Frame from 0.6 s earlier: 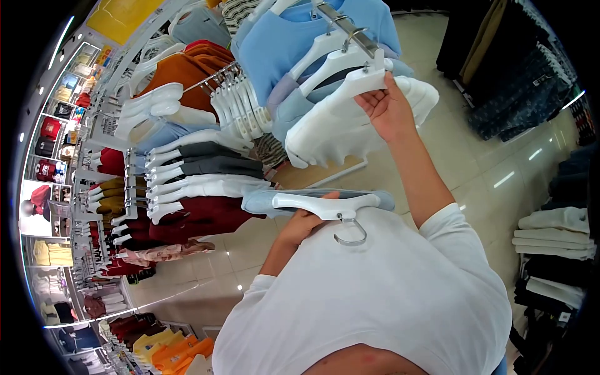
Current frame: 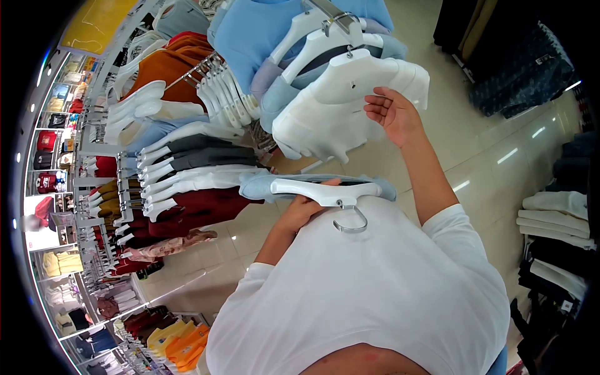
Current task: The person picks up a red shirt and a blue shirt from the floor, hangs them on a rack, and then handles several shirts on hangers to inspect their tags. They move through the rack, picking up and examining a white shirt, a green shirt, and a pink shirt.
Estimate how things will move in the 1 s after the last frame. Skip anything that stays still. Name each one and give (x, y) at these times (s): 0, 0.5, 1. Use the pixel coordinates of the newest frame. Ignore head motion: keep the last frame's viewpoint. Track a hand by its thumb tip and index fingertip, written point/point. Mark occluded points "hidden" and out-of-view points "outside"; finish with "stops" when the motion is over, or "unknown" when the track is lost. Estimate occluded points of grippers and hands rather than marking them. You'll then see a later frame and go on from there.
light blue shirt on white hanger: (319, 188) (321, 192) (285, 226)
left hand: (331, 202)/(336, 182) (342, 211)/(347, 191) (313, 245)/(321, 225)
right hand: (386, 89)/(374, 91) (333, 176)/(328, 178) (300, 221)/(301, 228)

